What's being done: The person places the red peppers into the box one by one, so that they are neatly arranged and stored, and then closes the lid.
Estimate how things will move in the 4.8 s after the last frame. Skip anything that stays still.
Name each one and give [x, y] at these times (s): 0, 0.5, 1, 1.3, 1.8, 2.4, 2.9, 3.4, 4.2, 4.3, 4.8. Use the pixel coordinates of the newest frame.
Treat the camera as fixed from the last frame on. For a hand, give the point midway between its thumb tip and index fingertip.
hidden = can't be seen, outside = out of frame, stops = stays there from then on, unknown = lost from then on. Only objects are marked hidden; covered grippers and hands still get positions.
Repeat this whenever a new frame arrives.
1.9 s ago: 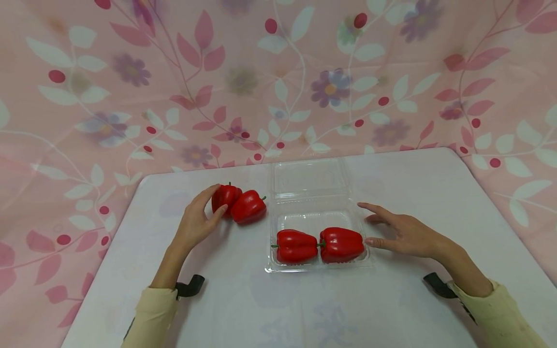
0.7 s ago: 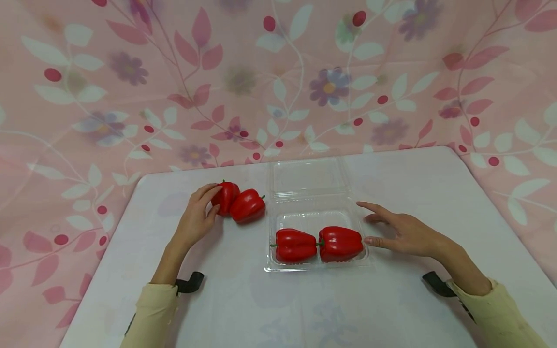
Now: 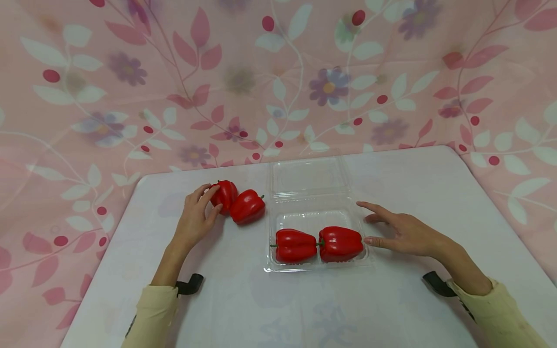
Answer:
left hand: [216, 198] [214, 198] [209, 200] [208, 201] [211, 197] [209, 195] [208, 198] [204, 198] [211, 196] [212, 196] [224, 195]

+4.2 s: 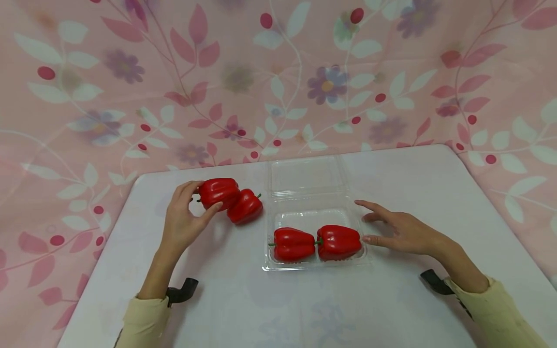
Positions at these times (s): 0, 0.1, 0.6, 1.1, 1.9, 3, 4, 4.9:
red bell pepper: [219, 193] [220, 193] [232, 192] [246, 195] [268, 203] [294, 205] [312, 208] [323, 209]
left hand: [209, 195] [210, 194] [222, 194] [236, 197] [258, 206] [286, 207] [305, 209] [318, 211]

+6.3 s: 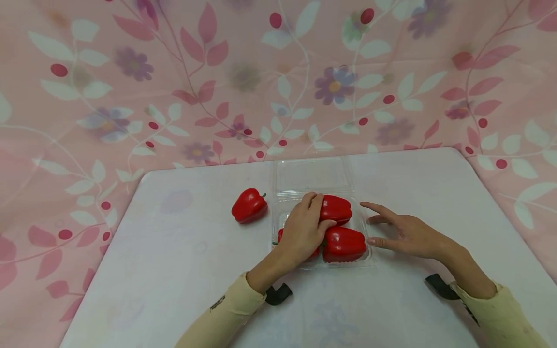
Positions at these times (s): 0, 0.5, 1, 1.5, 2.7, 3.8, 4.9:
left hand: [329, 212] [331, 213] [332, 212] [333, 212] [327, 206] [301, 205] [274, 200]

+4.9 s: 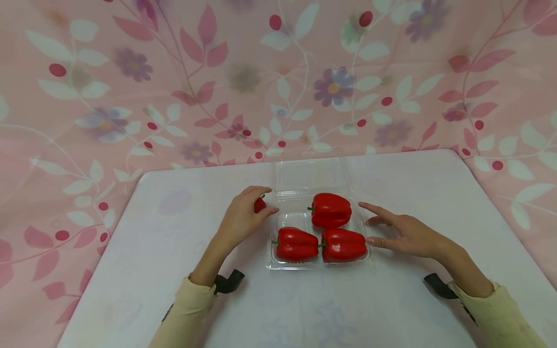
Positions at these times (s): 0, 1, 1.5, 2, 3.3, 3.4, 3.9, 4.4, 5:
red bell pepper: [259, 205] [259, 205] [250, 208] [250, 210] [247, 216] stops
left hand: [273, 201] [254, 199] [251, 200] [251, 201] [242, 205] [243, 206] [241, 213] stops

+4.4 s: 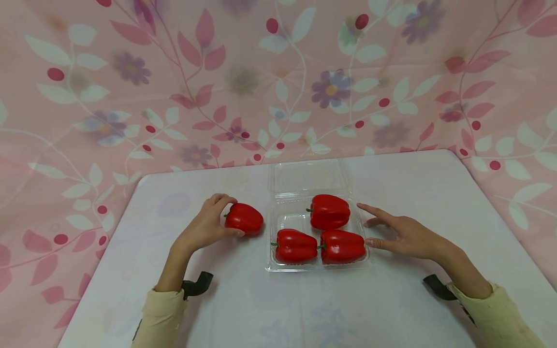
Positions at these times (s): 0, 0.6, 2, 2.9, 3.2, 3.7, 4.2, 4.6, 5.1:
red bell pepper: [244, 219] [245, 219] [264, 205] [283, 206] [286, 208] stops
left hand: [238, 219] [238, 218] [255, 206] [275, 207] [278, 210] [280, 212] [281, 212] [282, 214] [286, 214]

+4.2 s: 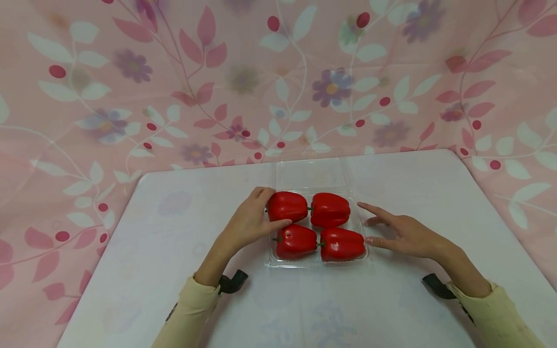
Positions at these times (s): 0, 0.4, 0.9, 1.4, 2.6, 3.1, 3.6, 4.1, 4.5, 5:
red bell pepper: [287, 208] [286, 206] [288, 206] [289, 207] [299, 209] [287, 205] stops
left hand: [281, 210] [282, 212] [287, 212] [286, 212] [312, 210] [322, 216] [326, 219] [326, 220] [325, 218] [305, 205]

